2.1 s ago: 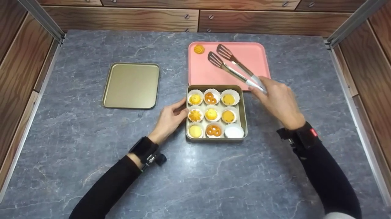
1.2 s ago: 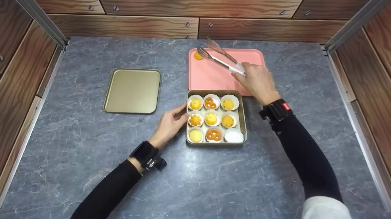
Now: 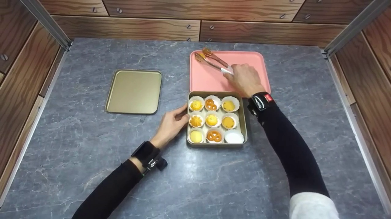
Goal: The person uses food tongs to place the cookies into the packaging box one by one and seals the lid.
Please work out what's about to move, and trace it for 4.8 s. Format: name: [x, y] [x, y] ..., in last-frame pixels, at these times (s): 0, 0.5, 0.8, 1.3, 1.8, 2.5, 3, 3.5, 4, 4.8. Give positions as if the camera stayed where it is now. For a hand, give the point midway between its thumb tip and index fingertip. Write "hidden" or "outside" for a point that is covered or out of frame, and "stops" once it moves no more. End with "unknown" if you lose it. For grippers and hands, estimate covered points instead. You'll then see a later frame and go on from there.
metal food tongs with white handle: [222, 67] [231, 69] [233, 71] [228, 72] [239, 82] [249, 88] [258, 98] [274, 114] [279, 127] [279, 134]
orange swirl cookie: [201, 57] [203, 61] [203, 61] [206, 61] [215, 68] [221, 72] [227, 79] [236, 94] [236, 109] [233, 127]
right hand: [233, 79] [241, 84] [242, 84] [238, 85] [248, 95] [257, 101] [268, 109] [283, 122] [290, 135] [290, 140]

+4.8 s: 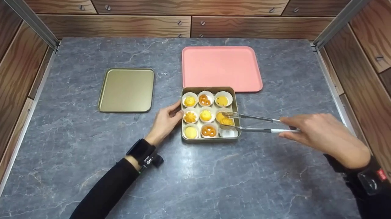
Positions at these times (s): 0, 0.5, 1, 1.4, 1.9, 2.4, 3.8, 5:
metal food tongs with white handle: [272, 125] [269, 125] [269, 125] [267, 115] [268, 96] [279, 94] [291, 102] [291, 101]
orange swirl cookie: [227, 121] [227, 129] [226, 132] stops
left hand: [189, 109] [188, 109] [188, 109] [189, 109] [189, 109] [189, 109] [189, 109] [138, 88]
right hand: [283, 131] [279, 130] [278, 130] [277, 121] [276, 104] [288, 103] [295, 113] [248, 115]

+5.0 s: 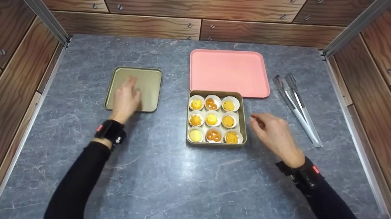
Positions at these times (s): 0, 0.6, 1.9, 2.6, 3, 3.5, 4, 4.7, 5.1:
square gold tin lid: [134, 89] [136, 90] [179, 69] [221, 100] [220, 108] [220, 104] [218, 108] [219, 115] [218, 116]
left hand: [145, 88] [119, 93] [159, 85] [186, 97] [194, 102] [192, 97] [194, 104] [196, 111] [196, 112]
right hand: [255, 121] [252, 120] [241, 108] [246, 102] [242, 106] [249, 98] [248, 100] [246, 107] [246, 108]

